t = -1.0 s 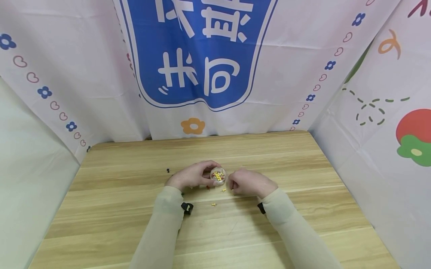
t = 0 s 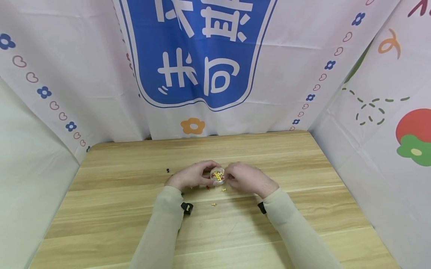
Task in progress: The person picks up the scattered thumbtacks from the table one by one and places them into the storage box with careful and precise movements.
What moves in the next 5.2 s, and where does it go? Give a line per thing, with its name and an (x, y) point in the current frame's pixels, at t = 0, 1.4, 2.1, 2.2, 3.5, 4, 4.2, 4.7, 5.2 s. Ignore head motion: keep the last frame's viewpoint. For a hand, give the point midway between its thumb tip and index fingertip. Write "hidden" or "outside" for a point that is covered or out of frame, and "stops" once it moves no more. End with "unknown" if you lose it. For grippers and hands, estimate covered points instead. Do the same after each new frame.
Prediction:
right hand: (221, 179) (219, 180) (218, 188) (217, 189) (215, 179) (211, 173) (211, 173) (211, 182) (210, 197)

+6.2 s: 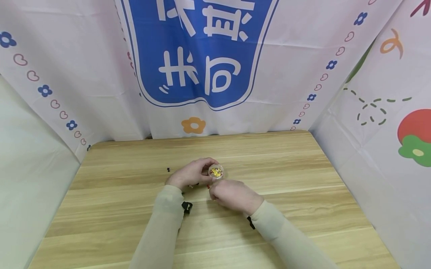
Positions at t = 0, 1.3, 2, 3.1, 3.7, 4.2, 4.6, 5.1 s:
black thumbtack: (168, 170) (168, 170) (168, 170) (168, 170) (168, 170) (168, 168) (168, 168) (179, 163)
left hand: (211, 172) (212, 173) (212, 173) (195, 160) (167, 162) (164, 168) (164, 168) (175, 163)
right hand: (210, 200) (213, 170) stops

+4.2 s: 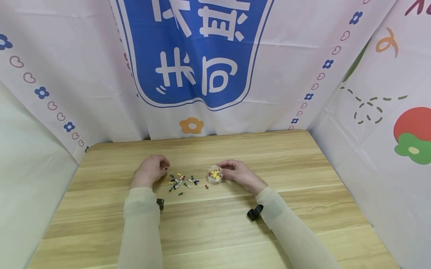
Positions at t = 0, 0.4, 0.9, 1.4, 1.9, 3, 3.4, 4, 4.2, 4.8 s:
black thumbtack: (166, 169) (166, 168) (177, 164) (193, 163) (206, 167) hidden hidden hidden hidden hidden
left hand: (162, 168) (162, 169) (173, 164) (190, 164) (201, 168) (205, 171) (198, 166) (188, 173) (188, 175) (190, 176)

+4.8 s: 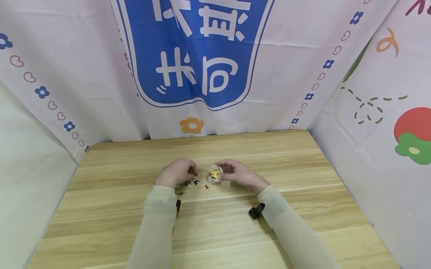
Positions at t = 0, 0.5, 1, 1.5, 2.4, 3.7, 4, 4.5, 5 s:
left hand: (190, 176) (190, 175) (193, 168) (199, 168) (207, 173) (197, 177) (198, 183) stops

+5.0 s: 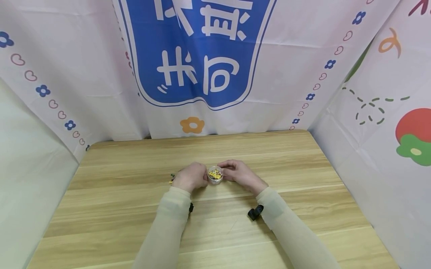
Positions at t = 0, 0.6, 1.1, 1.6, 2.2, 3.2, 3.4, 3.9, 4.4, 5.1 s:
left hand: (200, 183) (193, 175) (196, 173) (200, 172) (204, 172) (195, 161) (192, 163) (179, 171) (177, 175) (181, 173)

